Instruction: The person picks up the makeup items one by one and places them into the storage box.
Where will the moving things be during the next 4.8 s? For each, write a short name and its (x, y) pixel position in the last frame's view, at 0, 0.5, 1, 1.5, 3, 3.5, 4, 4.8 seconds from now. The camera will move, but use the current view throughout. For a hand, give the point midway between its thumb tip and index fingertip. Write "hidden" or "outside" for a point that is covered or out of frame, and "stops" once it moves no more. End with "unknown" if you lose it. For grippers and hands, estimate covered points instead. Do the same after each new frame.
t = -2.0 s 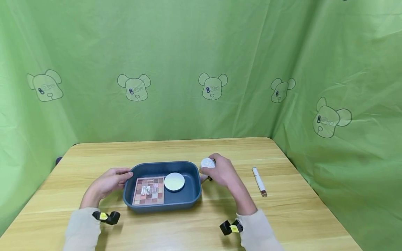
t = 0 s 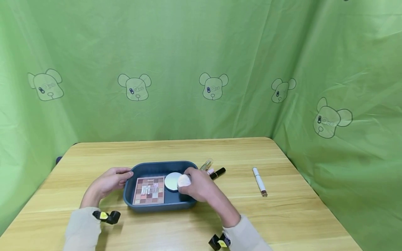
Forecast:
small round white patterned compact: (184, 181) (181, 186) (178, 190) (178, 191) (176, 192) stops
right hand: (192, 181) (189, 187) (187, 190) (186, 191) stops

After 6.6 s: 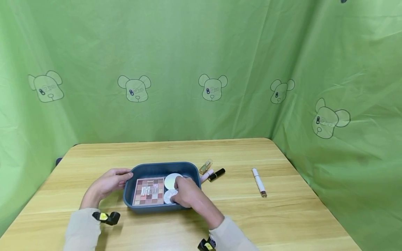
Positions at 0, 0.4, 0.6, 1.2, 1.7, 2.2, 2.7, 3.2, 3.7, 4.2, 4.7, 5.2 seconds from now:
right hand: (183, 192) (183, 191) (183, 186) (190, 173) (201, 166) (210, 162) (218, 163) (224, 165) (227, 167) (227, 169) stops

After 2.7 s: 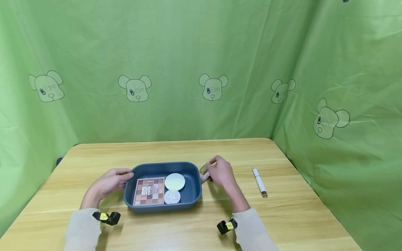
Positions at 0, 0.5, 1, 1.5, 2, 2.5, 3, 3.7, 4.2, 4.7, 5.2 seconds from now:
black lipstick tube with gold band: (210, 178) (210, 178) (210, 178) (214, 177) (215, 177) (216, 178) (217, 178) stops
right hand: (218, 163) (225, 165) (227, 167) (228, 169) (227, 169) (227, 170) (227, 171) (228, 171) (229, 173) (230, 177) (229, 177)

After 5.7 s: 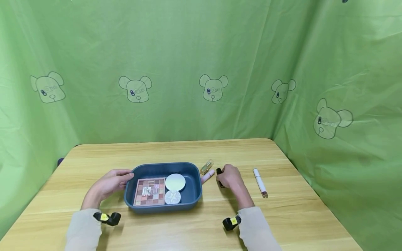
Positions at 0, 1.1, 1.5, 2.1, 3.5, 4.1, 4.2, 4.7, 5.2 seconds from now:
black lipstick tube with gold band: (220, 178) (220, 175) (218, 174) (215, 173) (204, 170) (197, 172) (196, 173) (193, 176) (191, 178)
right hand: (230, 177) (229, 172) (228, 169) (225, 169) (213, 165) (207, 167) (205, 167) (201, 170) (199, 172)

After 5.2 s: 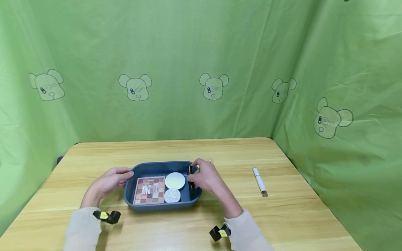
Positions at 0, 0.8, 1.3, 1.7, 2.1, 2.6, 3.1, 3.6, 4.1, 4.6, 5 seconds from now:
black lipstick tube with gold band: (191, 177) (185, 183) (183, 187) (183, 188) (183, 189) stops
right hand: (199, 171) (194, 176) (192, 181) (191, 184) (192, 186) (193, 187) (193, 187) (193, 187) (193, 188) (193, 186) (193, 183)

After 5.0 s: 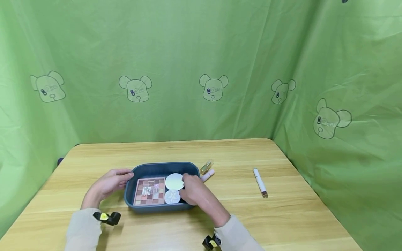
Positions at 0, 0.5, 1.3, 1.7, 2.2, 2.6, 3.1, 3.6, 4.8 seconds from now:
right hand: (193, 184) (191, 176) (204, 161) (212, 158) (223, 156) (232, 155) (244, 157) (252, 159) (267, 167)

